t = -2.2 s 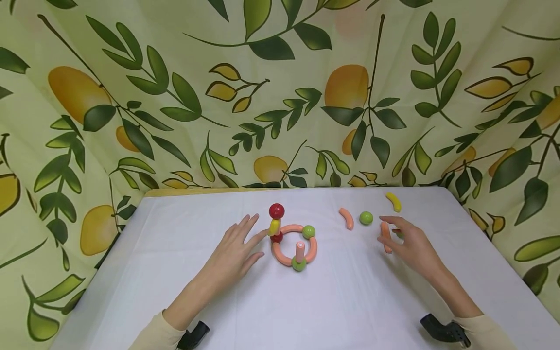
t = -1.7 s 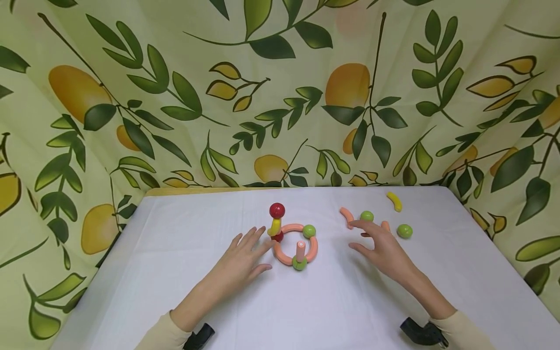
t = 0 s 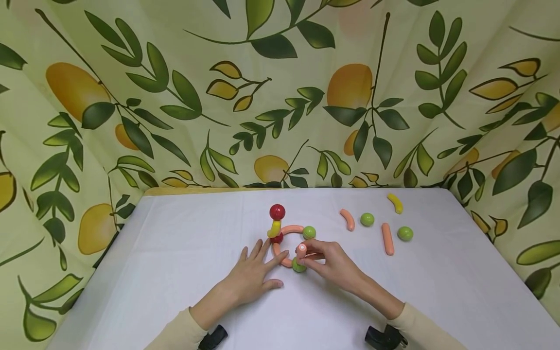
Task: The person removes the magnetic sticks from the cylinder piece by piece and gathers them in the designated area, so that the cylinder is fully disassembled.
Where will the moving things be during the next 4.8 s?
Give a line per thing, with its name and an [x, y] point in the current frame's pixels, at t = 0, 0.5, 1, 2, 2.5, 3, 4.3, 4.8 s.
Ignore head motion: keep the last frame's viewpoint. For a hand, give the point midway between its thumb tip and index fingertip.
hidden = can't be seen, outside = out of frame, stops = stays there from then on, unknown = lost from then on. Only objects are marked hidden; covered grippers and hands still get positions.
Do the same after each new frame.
straight pink magnetic stick: [301, 253] [302, 253] [304, 250] [306, 247] [307, 246] [306, 245] [328, 226] [344, 228]
right hand: [300, 260] [300, 260] [303, 256] [305, 248] [305, 248] [306, 247] [328, 226] [345, 229]

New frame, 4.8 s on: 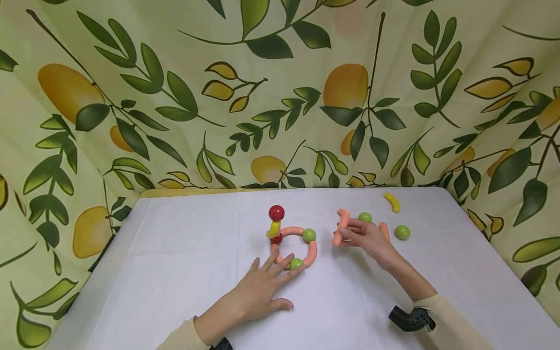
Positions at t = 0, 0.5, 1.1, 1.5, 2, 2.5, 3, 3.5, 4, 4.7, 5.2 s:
straight pink magnetic stick: [341, 228] [355, 235] [357, 246] stops
curved yellow magnetic stick: [274, 230] [274, 230] [274, 230] [274, 230] [274, 230] [274, 230] [274, 230] [274, 230] [274, 230] [274, 239] [278, 244]
red magnetic ball: [277, 213] [277, 213] [277, 213] [277, 213] [277, 213] [277, 213] [277, 213] [277, 213] [276, 214] [278, 222] [281, 226]
right hand: [343, 229] [359, 237] [362, 246] [364, 246] [360, 240] [335, 238] [313, 240] [299, 252] [299, 254] [303, 255] [312, 249]

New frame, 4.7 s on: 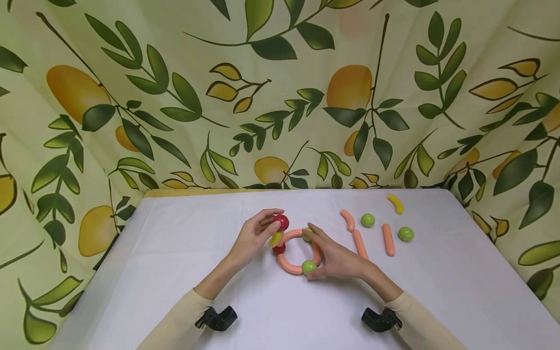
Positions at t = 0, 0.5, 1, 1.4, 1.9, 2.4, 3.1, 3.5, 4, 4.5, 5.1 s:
pink magnetic ring with green and red balls: [298, 252] [300, 249] [295, 242] stops
curved yellow magnetic stick: [277, 239] [281, 245] [280, 245] [280, 245] [281, 244] [281, 244] [283, 243] [285, 242] [287, 241] [294, 242] [332, 229]
right hand: [305, 256] [314, 250] [317, 240] [319, 234] [311, 235] [298, 239] [285, 239] [287, 239] [291, 237] [298, 237] [337, 222]

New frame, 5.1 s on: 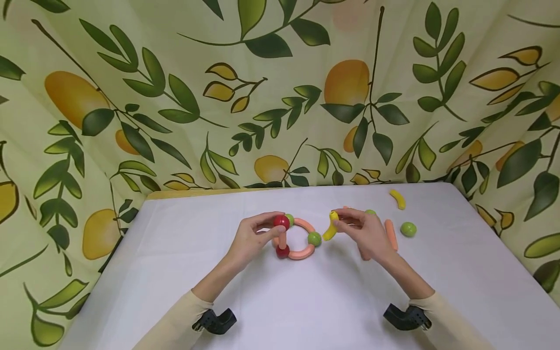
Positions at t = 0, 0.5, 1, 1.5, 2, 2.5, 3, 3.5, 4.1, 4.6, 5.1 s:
curved yellow magnetic stick: [333, 227] [389, 216] [414, 224] [436, 231] stops
left hand: [286, 223] [285, 223] [284, 223] [284, 223] [286, 223] [284, 223] [282, 228] [284, 238] [289, 244] stops
right hand: [338, 219] [399, 208] unknown

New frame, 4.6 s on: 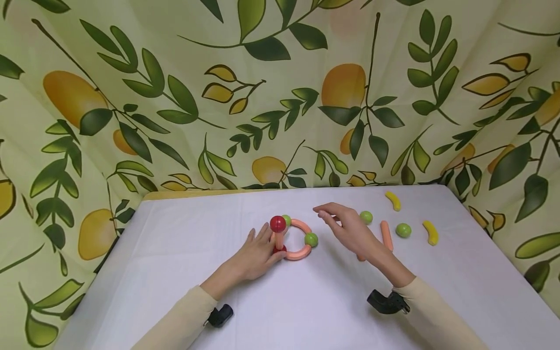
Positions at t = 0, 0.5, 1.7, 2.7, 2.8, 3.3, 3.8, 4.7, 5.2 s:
red magnetic ball: [277, 224] [277, 224] [278, 223] [292, 220] [295, 221] [328, 217] [369, 220] [411, 246] [412, 247]
right hand: [319, 215] [287, 222] [278, 225] [292, 221] [295, 222] [330, 219] [372, 221] [415, 248] [416, 249]

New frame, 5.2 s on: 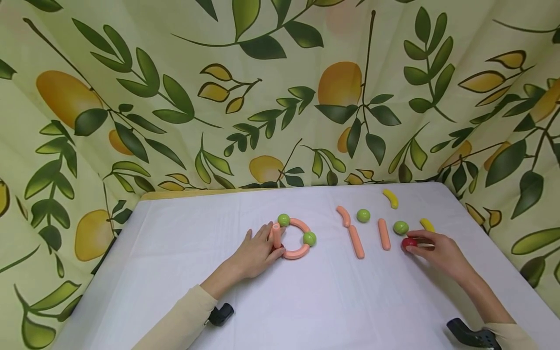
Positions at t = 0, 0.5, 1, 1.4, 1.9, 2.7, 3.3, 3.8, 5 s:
straight pink magnetic stick: [277, 235] [277, 235] [279, 242] [285, 248] [284, 248] [288, 249] [288, 249] [290, 249] [303, 234]
left hand: [285, 241] [285, 247] [283, 252] [278, 254] [289, 250] [294, 250] [296, 253] unknown
right hand: [413, 247] [415, 240] [401, 234] [376, 236] [341, 236] [290, 246] [286, 246] [288, 244] [310, 220]

